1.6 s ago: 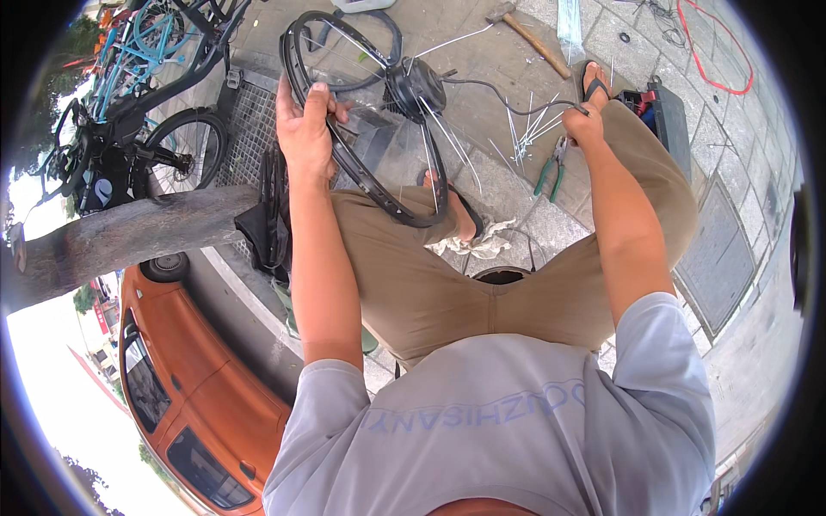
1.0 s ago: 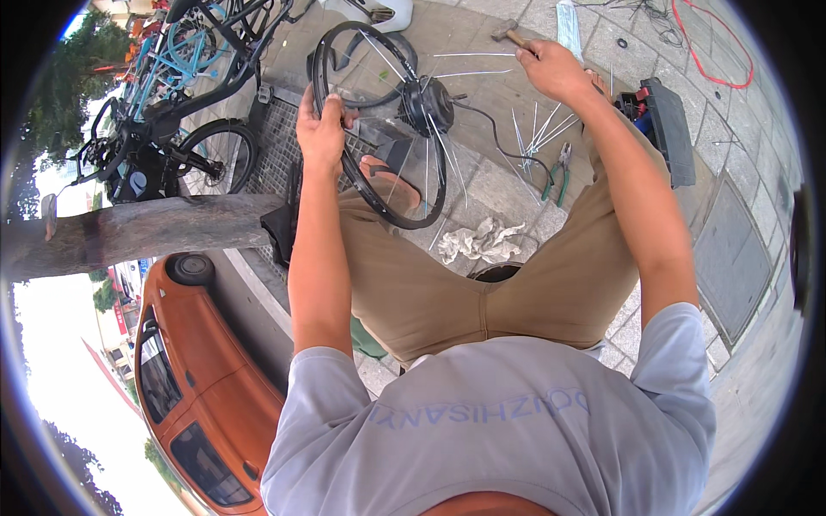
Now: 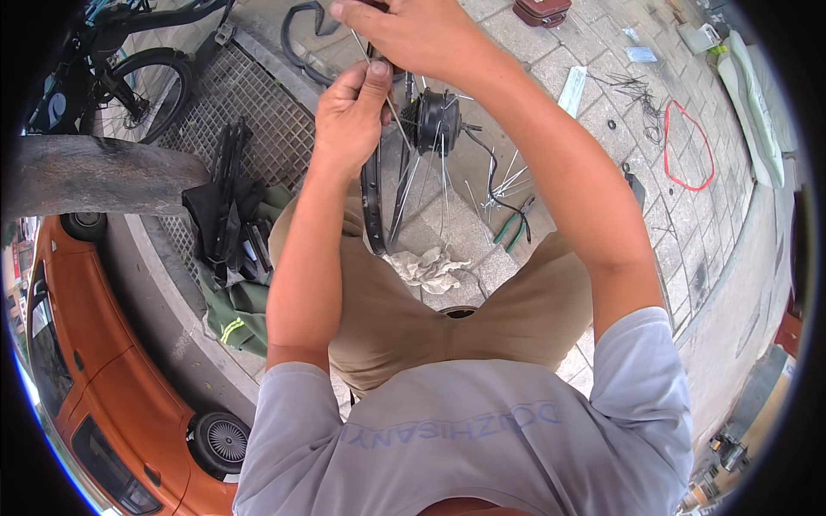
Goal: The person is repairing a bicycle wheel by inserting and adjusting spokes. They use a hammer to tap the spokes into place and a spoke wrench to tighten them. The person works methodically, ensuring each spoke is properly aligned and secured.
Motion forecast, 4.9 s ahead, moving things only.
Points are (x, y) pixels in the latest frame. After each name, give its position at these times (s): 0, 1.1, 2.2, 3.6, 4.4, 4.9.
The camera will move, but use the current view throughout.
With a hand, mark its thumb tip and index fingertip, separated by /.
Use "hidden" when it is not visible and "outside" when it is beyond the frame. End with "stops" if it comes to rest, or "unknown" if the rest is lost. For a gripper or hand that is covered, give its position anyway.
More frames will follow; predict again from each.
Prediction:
black bicycle wheel with hub motor: (407, 129) (398, 121) (399, 118) (393, 123) (411, 118) (435, 147)
silver metal spoke: (378, 80) (337, 123) (358, 122) (358, 59) (329, 31) (365, 53)
left hand: (384, 63)/(399, 78) (327, 113)/(340, 123) (349, 112)/(362, 123) (380, 32)/(374, 44) (347, 21)/(356, 29) (376, 27)/(366, 35)
right hand: (353, 11)/(372, 23) (335, 229)/(359, 204) (338, 228)/(355, 203) (440, 110)/(441, 115) (466, 207)/(454, 173) (472, 192)/(458, 177)

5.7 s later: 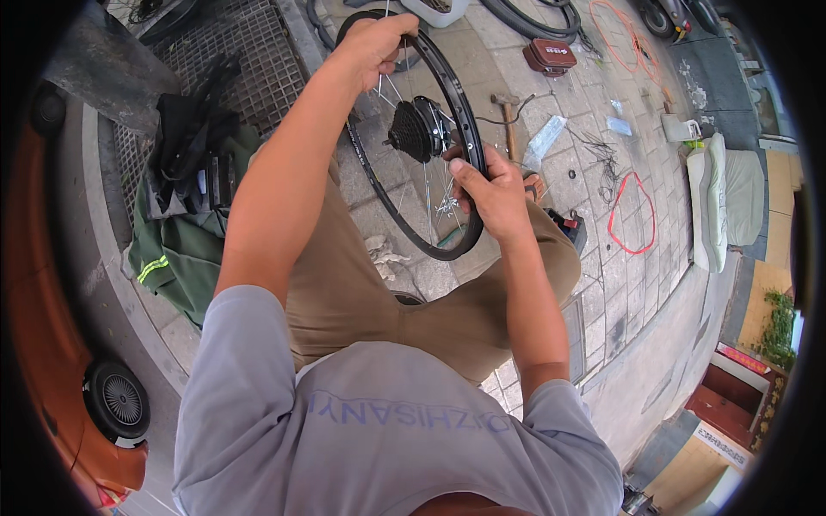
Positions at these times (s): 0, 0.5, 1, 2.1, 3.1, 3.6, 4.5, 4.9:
black bicycle wheel with hub motor: (413, 132) (358, 149) (371, 145) (374, 142) (329, 151) (400, 130) (418, 139) (419, 137)
silver metal spoke: (383, 45) (315, 76) hidden (290, 54) (294, 31) (402, 14) (408, 34) hidden
left hand: (414, 28)/(410, 37) (330, 37)/(326, 48) (356, 28)/(367, 44) (325, 50)/(324, 59) (322, 51)/(323, 54) (424, 58)/(425, 54) (439, 51)/(431, 59) (444, 51)/(433, 55)
right hand: (451, 165)/(452, 158) (383, 187)/(388, 177) (408, 174)/(417, 169) (447, 144)/(452, 145) (373, 140)/(358, 159) (447, 132)/(433, 152) (464, 134)/(451, 157) (441, 149)/(441, 146)

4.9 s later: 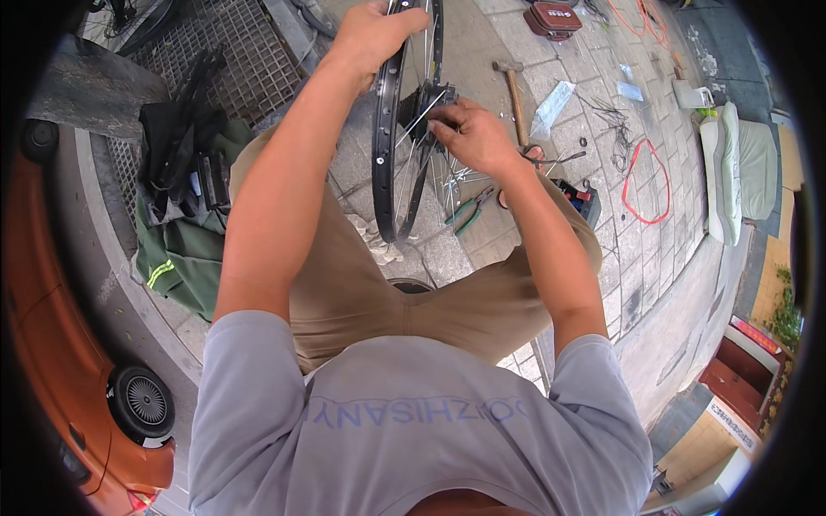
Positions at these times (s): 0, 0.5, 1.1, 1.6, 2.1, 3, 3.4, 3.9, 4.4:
black bicycle wheel with hub motor: (413, 116) (412, 117) (432, 119) (429, 121) (428, 118) (435, 114) (434, 111) (444, 116) (447, 115)
silver metal spoke: hidden hidden hidden hidden hidden (425, 10) (430, 1) (439, 7) (449, 9)
left hand: (431, 20)/(420, 26) (433, 20)/(426, 32) (459, 29)/(447, 41) (455, 30)/(442, 35) (455, 32)/(438, 44) (457, 32)/(445, 35) (457, 31)/(445, 34) (472, 16)/(454, 36) (484, 11)/(469, 38)
right hand: (439, 126)/(440, 122) (438, 157)/(431, 152) (445, 168)/(440, 152) (443, 197)/(444, 193) (446, 188)/(440, 184) (434, 159)/(435, 157) (443, 163)/(444, 160) (467, 66)/(476, 79) (467, 113)/(450, 108)

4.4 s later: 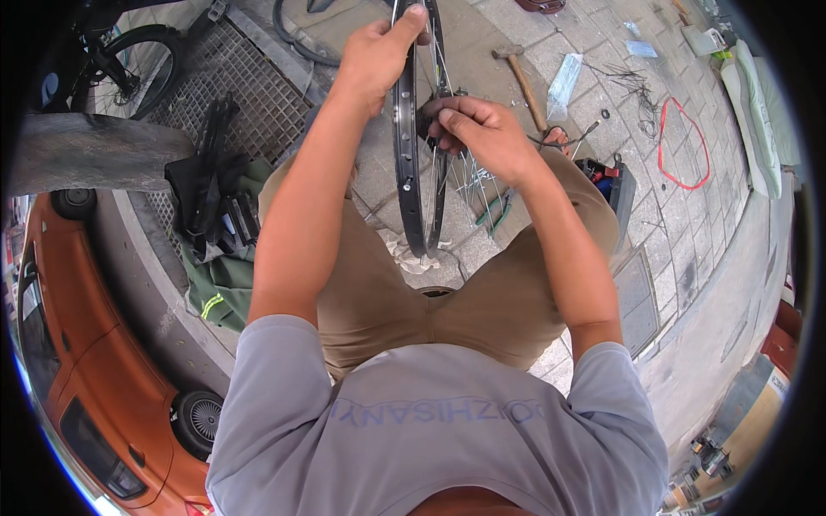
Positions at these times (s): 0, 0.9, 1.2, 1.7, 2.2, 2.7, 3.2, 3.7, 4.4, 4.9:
black bicycle wheel with hub motor: (423, 124) (423, 124) (425, 127) (430, 133) (435, 137) (436, 124) (422, 129) (428, 112) (424, 89) (413, 101)
silver metal spoke: (392, 21) hidden hidden hidden (410, 25) (379, 26) (390, 87) (383, 57) (384, 46) (354, 56)
left hand: (423, 11)/(426, 41) (401, 14)/(407, 39) (404, 9)/(413, 36) (415, 8)/(429, 31) (446, 27)/(446, 43) (404, 13)/(411, 43) (412, 101)/(415, 118) (416, 85)/(414, 85) (416, 85)/(421, 66) (397, 64)/(382, 63)
right hand: (444, 116)/(429, 116) (447, 160)/(457, 157) (440, 200)/(426, 192) (412, 192)/(428, 206) (436, 187)/(438, 210) (439, 161)/(440, 182) (441, 142)/(434, 144) (464, 159)/(459, 175) (466, 133)/(459, 152) (463, 136)/(455, 139)

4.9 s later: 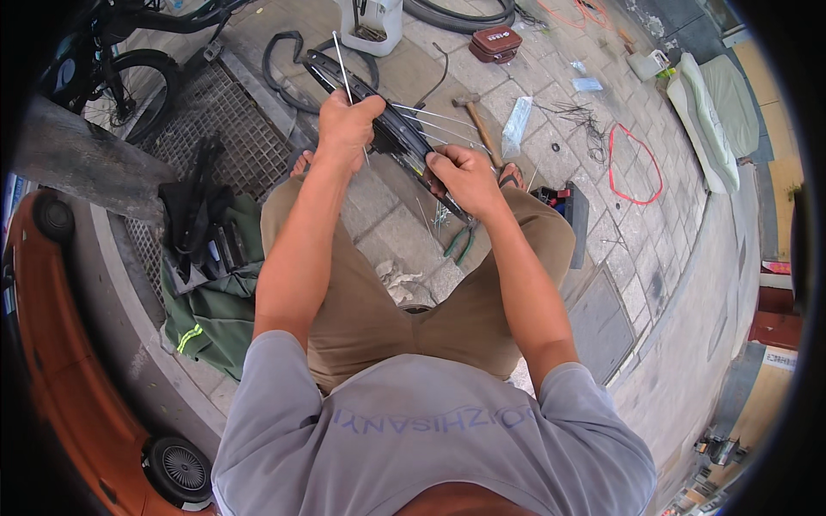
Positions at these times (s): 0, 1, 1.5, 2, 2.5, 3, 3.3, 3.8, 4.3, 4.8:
black bicycle wheel with hub motor: (392, 132) (393, 135) (403, 141) (410, 140) (382, 152) (370, 157) stops
silver metal spoke: (348, 93) (378, 75) (393, 79) (405, 75) (358, 88) (347, 95) (345, 96) (349, 90) (348, 86) (350, 82)
left hand: (381, 101)/(370, 100) (401, 95)/(393, 97) (416, 103)/(401, 105) (426, 93)/(417, 101) (382, 110)/(373, 117) (366, 115)/(358, 128) (361, 113)/(356, 127) (361, 110)/(358, 124) (361, 108)/(357, 122) (356, 104)/(353, 121)
right hand: (432, 159)/(425, 164) (445, 160)/(441, 181) (457, 169)/(451, 188) (470, 168)/(460, 182) (437, 181)/(434, 200) (427, 184)/(424, 202) stops

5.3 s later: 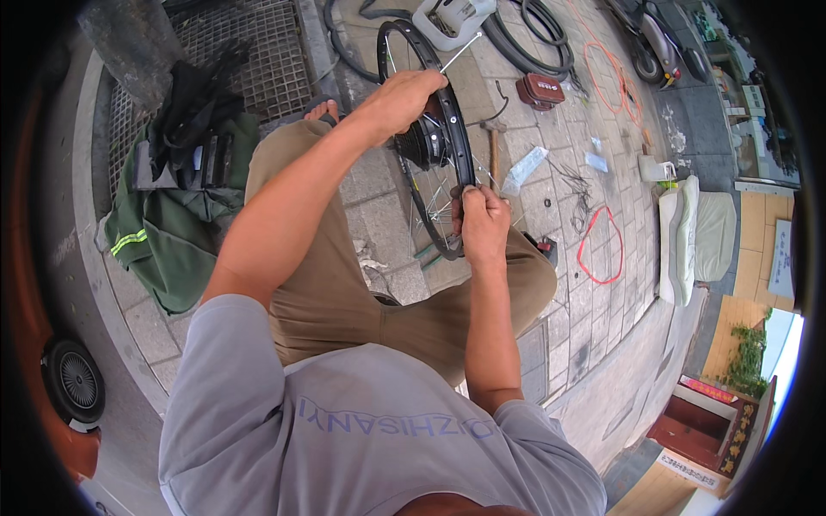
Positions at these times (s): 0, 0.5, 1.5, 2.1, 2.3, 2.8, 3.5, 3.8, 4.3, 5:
silver metal spoke: (452, 62) (437, 57) (443, 69) (454, 79) (455, 78) (453, 76) stops
left hand: (440, 78)/(431, 99) (427, 69)/(431, 100) (452, 98)/(442, 101) (460, 108)/(442, 97) stops

